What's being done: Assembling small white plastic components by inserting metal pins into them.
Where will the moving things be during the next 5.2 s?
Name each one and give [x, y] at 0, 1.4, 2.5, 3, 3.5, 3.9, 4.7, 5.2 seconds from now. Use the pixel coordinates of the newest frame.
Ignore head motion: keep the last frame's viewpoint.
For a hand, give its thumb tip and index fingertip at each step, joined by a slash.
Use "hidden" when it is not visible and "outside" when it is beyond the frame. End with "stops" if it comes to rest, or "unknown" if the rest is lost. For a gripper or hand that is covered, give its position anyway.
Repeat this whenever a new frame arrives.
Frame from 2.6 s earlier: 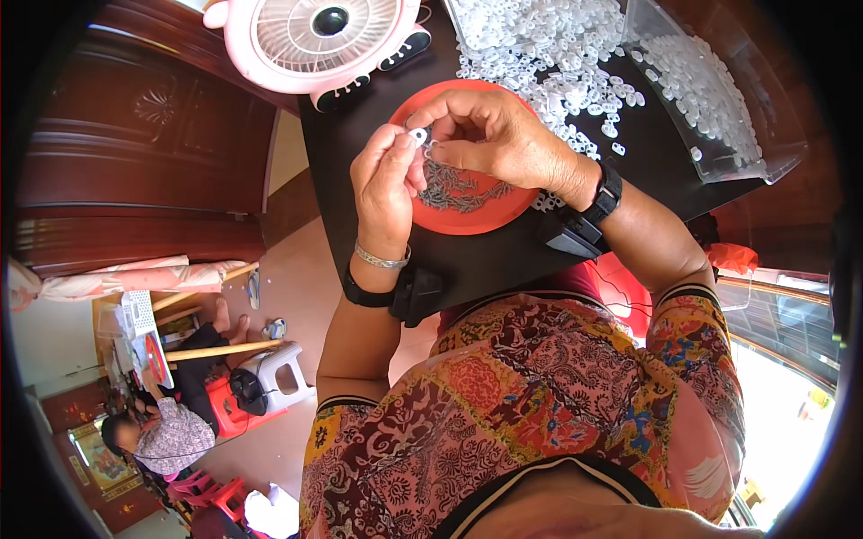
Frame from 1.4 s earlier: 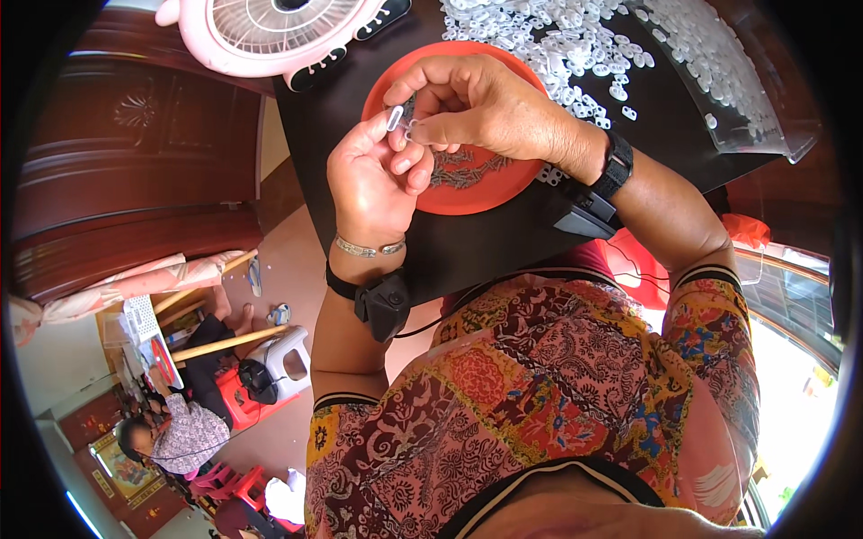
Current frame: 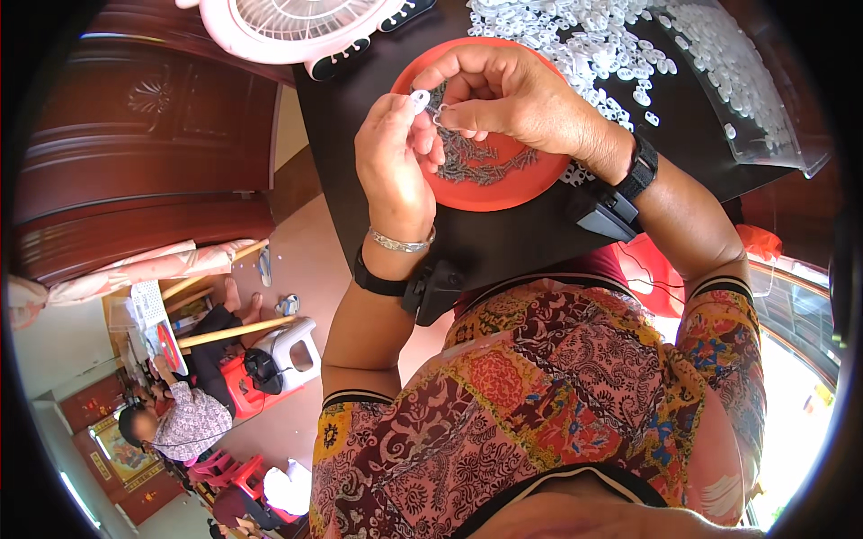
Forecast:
white oval plastic cap: [419, 100] [426, 98] [431, 103] [436, 106] [438, 104] [439, 108] [447, 113] [437, 106]
left hand: [401, 99]/[420, 118] [413, 105]/[426, 115] [407, 102]/[432, 117] [413, 109]/[437, 124] [414, 102]/[436, 130] [411, 100]/[436, 129] [419, 111]/[434, 143] [414, 101]/[443, 117]
right hand: [453, 118]/[423, 95] [449, 117]/[426, 94] [445, 124]/[426, 107] [447, 132]/[428, 111] [451, 134]/[431, 104] [450, 136]/[430, 104] [447, 135]/[441, 112] [451, 122]/[431, 105]

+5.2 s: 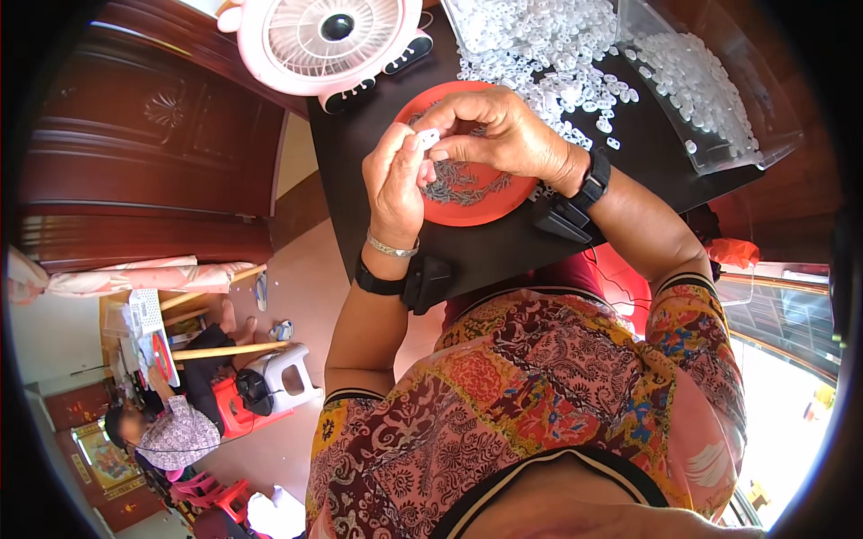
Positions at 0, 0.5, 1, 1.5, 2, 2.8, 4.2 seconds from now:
left hand: [410, 133]/[432, 147] [398, 131]/[419, 154] [417, 139]/[433, 156] [445, 142]/[449, 161] [449, 138]/[453, 156] [463, 138]/[470, 147] [451, 142]/[461, 149]
right hand: [438, 150]/[423, 137] [432, 149]/[414, 141] [448, 165]/[434, 150] unknown

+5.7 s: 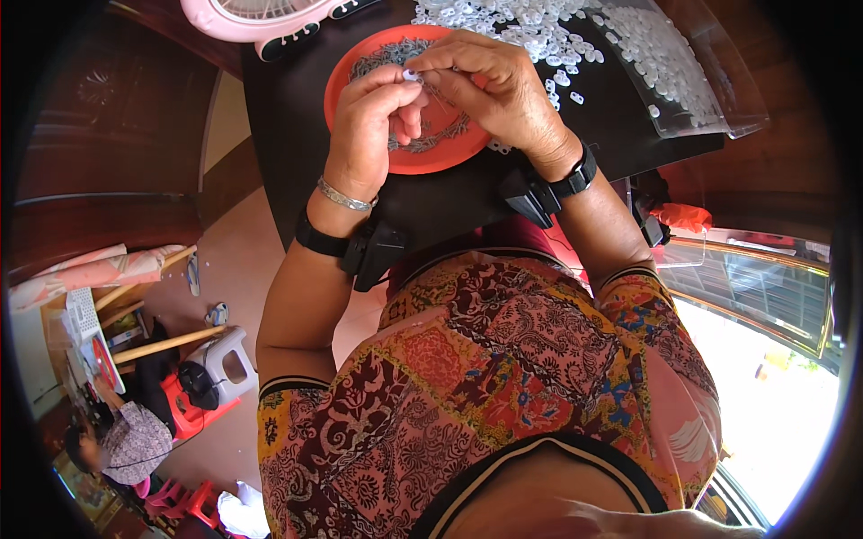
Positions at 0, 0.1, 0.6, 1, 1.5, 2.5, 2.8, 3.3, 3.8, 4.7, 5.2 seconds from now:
small white plastic pin holder: [411, 75] [405, 78] [386, 75] [379, 72] [383, 73] [380, 71] [386, 72] [399, 79] [412, 80] [417, 86] [418, 89]
left hand: [411, 83]/[420, 102] [402, 79]/[419, 98] [380, 75]/[390, 97] [375, 73]/[386, 90] [377, 73]/[387, 92] [375, 72]/[386, 92] [380, 75]/[389, 96] [397, 81]/[402, 103] [411, 83]/[417, 106] [416, 88]/[419, 110] [417, 89]/[413, 116]
right hand: [432, 75]/[417, 65] [430, 83]/[412, 73] [438, 87]/[429, 78] [429, 109]/[433, 100] [424, 103]/[430, 98] [437, 102]/[436, 96] [432, 103]/[433, 100] [426, 87]/[423, 77] [438, 56]/[428, 60] [424, 66]/[424, 85] [421, 74]/[423, 85]

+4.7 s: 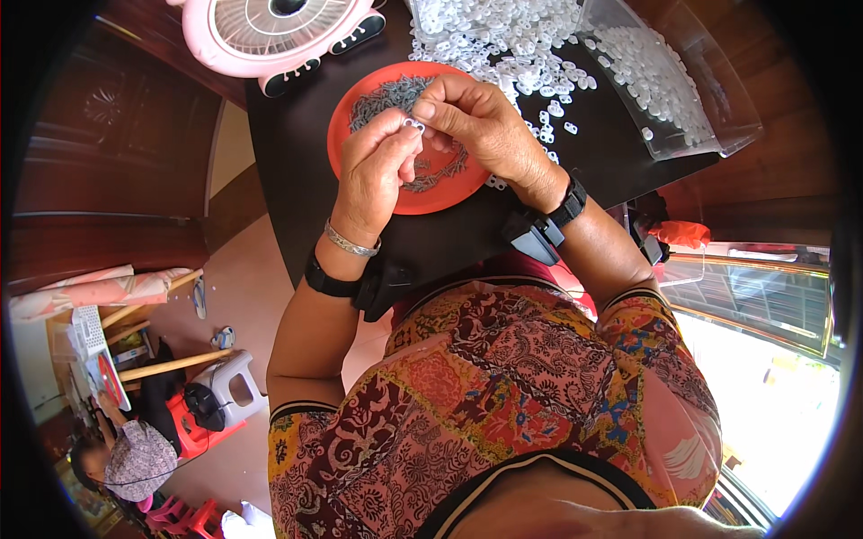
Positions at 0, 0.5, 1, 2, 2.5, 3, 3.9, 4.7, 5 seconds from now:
small white plastic pin holder: [414, 125] [415, 128] [407, 127] [409, 119] [410, 122] [411, 120] [441, 145] stops
left hand: [413, 128]/[416, 149] [413, 129]/[411, 155] [410, 128]/[410, 146] [408, 124]/[406, 145] [409, 124]/[410, 144] [409, 124]/[410, 144] [434, 143]/[430, 174] [439, 146]/[437, 171] [439, 148]/[439, 171]
right hand: [420, 106]/[421, 124] [417, 114]/[420, 124] [409, 114]/[412, 124] [549, 88]/[547, 84] [541, 89]/[547, 84] [542, 93]/[548, 87] [484, 124]/[468, 113] [480, 134]/[471, 117] [477, 137]/[469, 124]

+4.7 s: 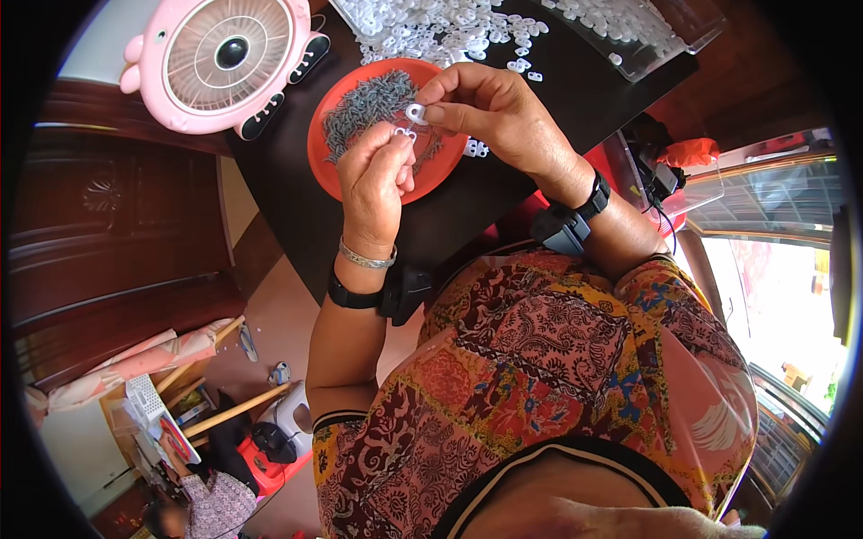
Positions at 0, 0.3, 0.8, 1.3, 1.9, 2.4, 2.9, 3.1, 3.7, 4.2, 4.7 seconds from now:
small white plastic pin holder: [406, 133] [407, 135] [402, 133] [425, 144] [461, 165] [454, 172] [453, 178] [450, 178] [444, 176] [451, 178] hidden
white oval plastic cap: [417, 113] [418, 116] [409, 123] [432, 131] [469, 151] [455, 160] [459, 163] [457, 162] [444, 164] [450, 167] [449, 174]
left hand: [401, 136]/[409, 159] [403, 137]/[410, 158] [398, 133]/[411, 146] [420, 144]/[436, 161] [461, 167]/[464, 190] [446, 169]/[461, 175] [447, 176]/[464, 191] [442, 176]/[457, 189] [435, 173]/[451, 184] [432, 171]/[454, 184] [429, 171]/[450, 180]
right hand: [432, 111]/[420, 99] [431, 115]/[421, 106] [421, 139]/[412, 123] [444, 150]/[430, 128] [484, 163]/[466, 149] [471, 185]/[459, 160] [474, 167]/[463, 159] [473, 169]/[461, 159] [462, 188]/[451, 165] [467, 187]/[456, 161] [453, 200]/[442, 164]

